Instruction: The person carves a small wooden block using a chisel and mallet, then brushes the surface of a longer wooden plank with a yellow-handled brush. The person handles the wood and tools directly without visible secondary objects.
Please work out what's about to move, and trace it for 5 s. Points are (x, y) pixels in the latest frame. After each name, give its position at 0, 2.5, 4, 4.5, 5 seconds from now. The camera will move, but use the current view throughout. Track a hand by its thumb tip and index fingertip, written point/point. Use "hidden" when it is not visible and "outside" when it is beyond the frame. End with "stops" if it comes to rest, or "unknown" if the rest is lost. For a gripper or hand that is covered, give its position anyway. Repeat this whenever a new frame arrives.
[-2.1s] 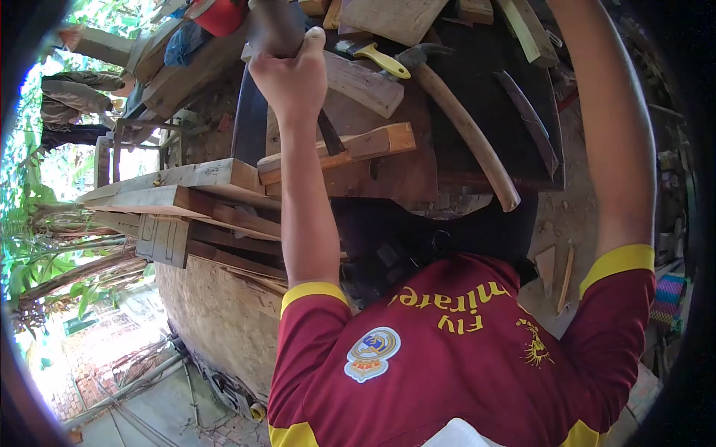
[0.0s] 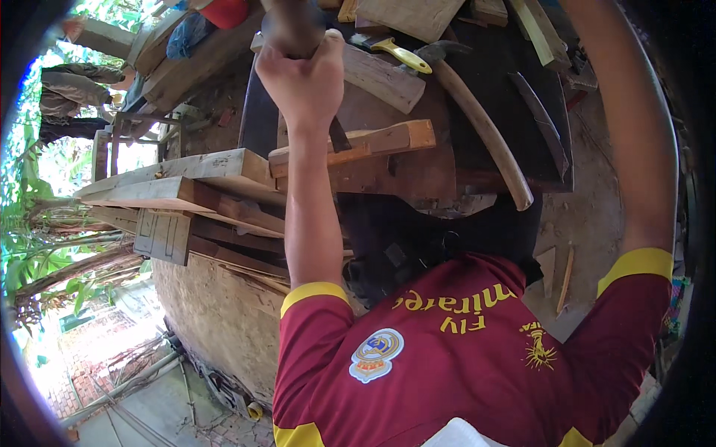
wooden-handled chisel: (296, 45) (269, 69) (241, 93) (249, 68) (261, 59)
left hand: (328, 30)/(316, 36) (308, 45)/(294, 50) (282, 66)/(266, 83) (289, 51)/(269, 57) (296, 49)/(282, 55)
right hand: outside outside (463, 200)/(440, 122) unknown

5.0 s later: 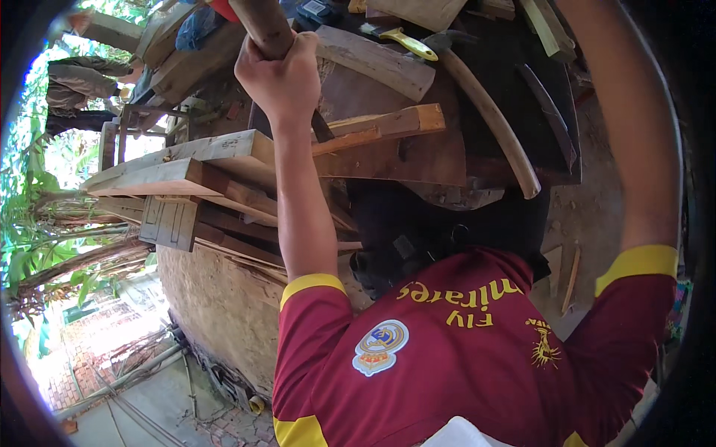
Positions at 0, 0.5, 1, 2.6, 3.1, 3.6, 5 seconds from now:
wooden-handled chisel: (274, 42) (215, 88) (211, 101) (258, 53) (222, 89) (215, 115) (258, 54)
left hand: (309, 34)/(295, 39) (259, 62)/(238, 68) (249, 71)/(234, 82) (296, 43)/(283, 47) (261, 62)/(250, 81) (249, 77)/(240, 95) (285, 46)/(272, 50)

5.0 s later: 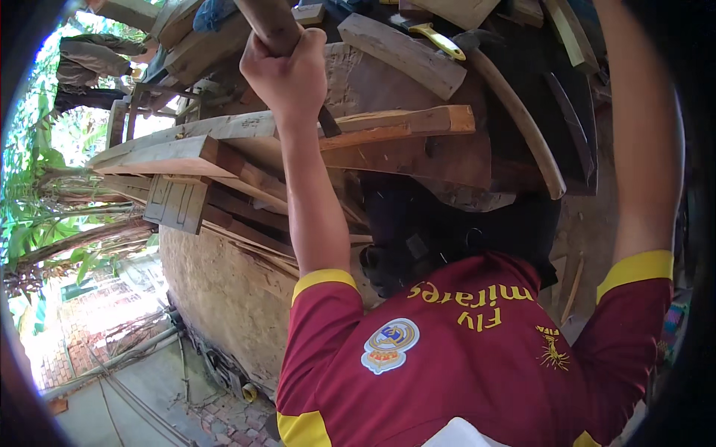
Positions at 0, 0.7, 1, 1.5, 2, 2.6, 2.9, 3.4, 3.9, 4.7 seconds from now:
wooden-handled chisel: (282, 39) (246, 60) (205, 96) (233, 96) (242, 79) (263, 39) (276, 32) (261, 45) (211, 111) (229, 97)
rectangular wooden block mallet: hidden (455, 136) (456, 137) (456, 139) (456, 139) (464, 107) (469, 88) (477, 51) (442, 137) (438, 138)
left hand: (310, 33)/(297, 36) (287, 43)/(269, 56) (250, 62)/(234, 76) (274, 63)/(256, 75) (287, 54)/(269, 62) (300, 26)/(285, 35) (304, 25)/(294, 31) (291, 39)/(279, 50) (251, 76)/(239, 91) (268, 67)/(253, 74)

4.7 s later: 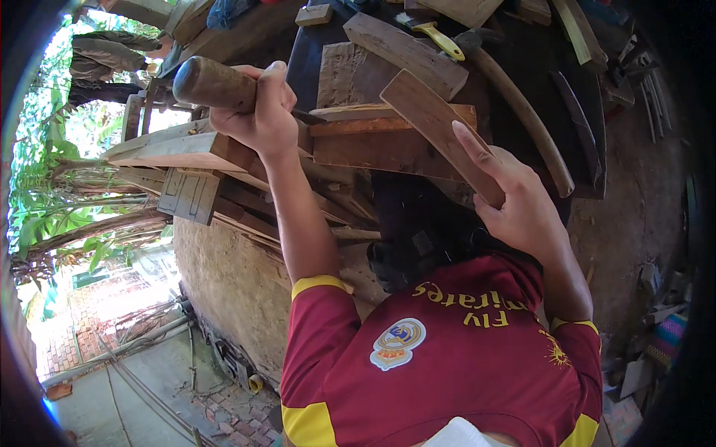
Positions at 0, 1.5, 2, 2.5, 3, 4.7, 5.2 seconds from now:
wooden-handled chisel: (238, 93) (241, 75) (257, 47) (264, 43) (263, 50) (255, 51) (258, 44)
rectangular wooden block mallet: (444, 136) hidden hidden hidden (423, 91) hidden hidden
left hand: (276, 64)/(261, 70) (283, 53)/(266, 59) (295, 34)/(278, 42) (304, 32)/(288, 40) (301, 37)/(286, 45) (293, 40)/(277, 45) (294, 37)/(280, 44)

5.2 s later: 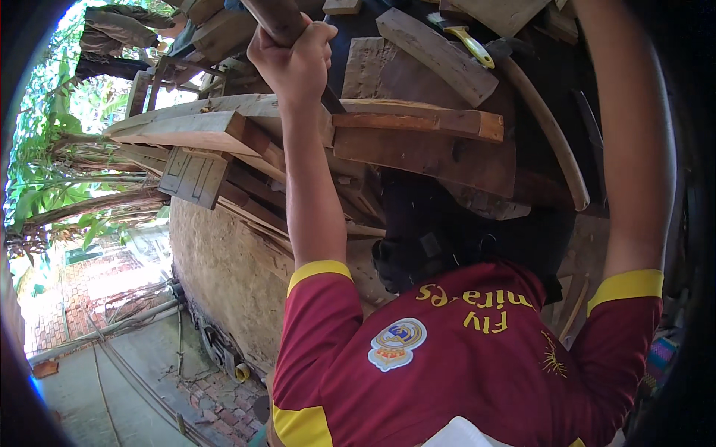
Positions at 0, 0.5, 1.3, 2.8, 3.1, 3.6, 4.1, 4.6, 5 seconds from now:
wooden-handled chisel: (286, 28) (285, 31) (448, 148) (554, 190) (559, 187) (576, 170) (570, 138) (572, 130) (567, 129)
rectangular wooden block mallet: hidden hidden (529, 160) (550, 168) (560, 164) (567, 220) (594, 193) (672, 219) (668, 217)
left hand: (325, 25)/(309, 30) (325, 29)/(309, 35) (455, 158)/(465, 115) (532, 196)/(556, 173) (542, 192)/(555, 166) (559, 182)/(566, 154) (561, 154)/(553, 130) (562, 149)/(549, 125) (556, 147)/(544, 123)

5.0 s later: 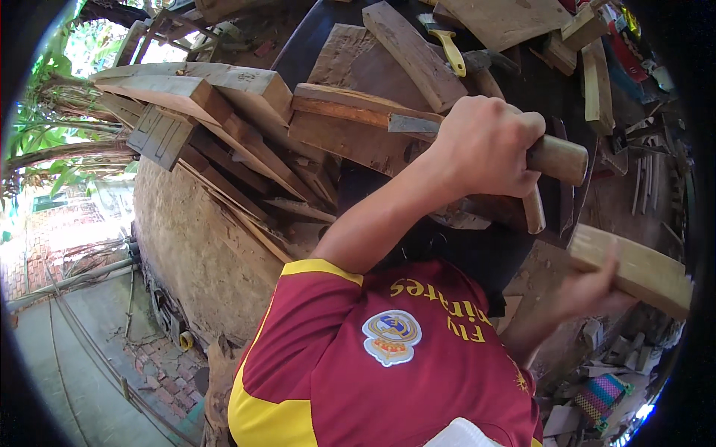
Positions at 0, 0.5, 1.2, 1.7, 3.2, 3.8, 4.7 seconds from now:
wooden-handled chisel: (541, 155) (534, 186) (542, 144) (553, 139) (548, 148) (531, 145) (542, 106)
rectangular wooden block mallet: (631, 269) (620, 266) (631, 279) (654, 286) (635, 262) (579, 197) (619, 259)
left hand: (525, 170)/(518, 144) (516, 194)/(519, 170) (532, 159)/(519, 139) (537, 159)/(525, 136) (526, 164)/(519, 140) (514, 158)/(506, 139) (530, 119)/(517, 99)
right hand: (610, 238)/(638, 261) (597, 247)/(625, 255) (592, 257)/(645, 261) (637, 255)/(682, 273) (608, 236)/(631, 244) (540, 236)/(582, 222) (582, 250)/(622, 259)

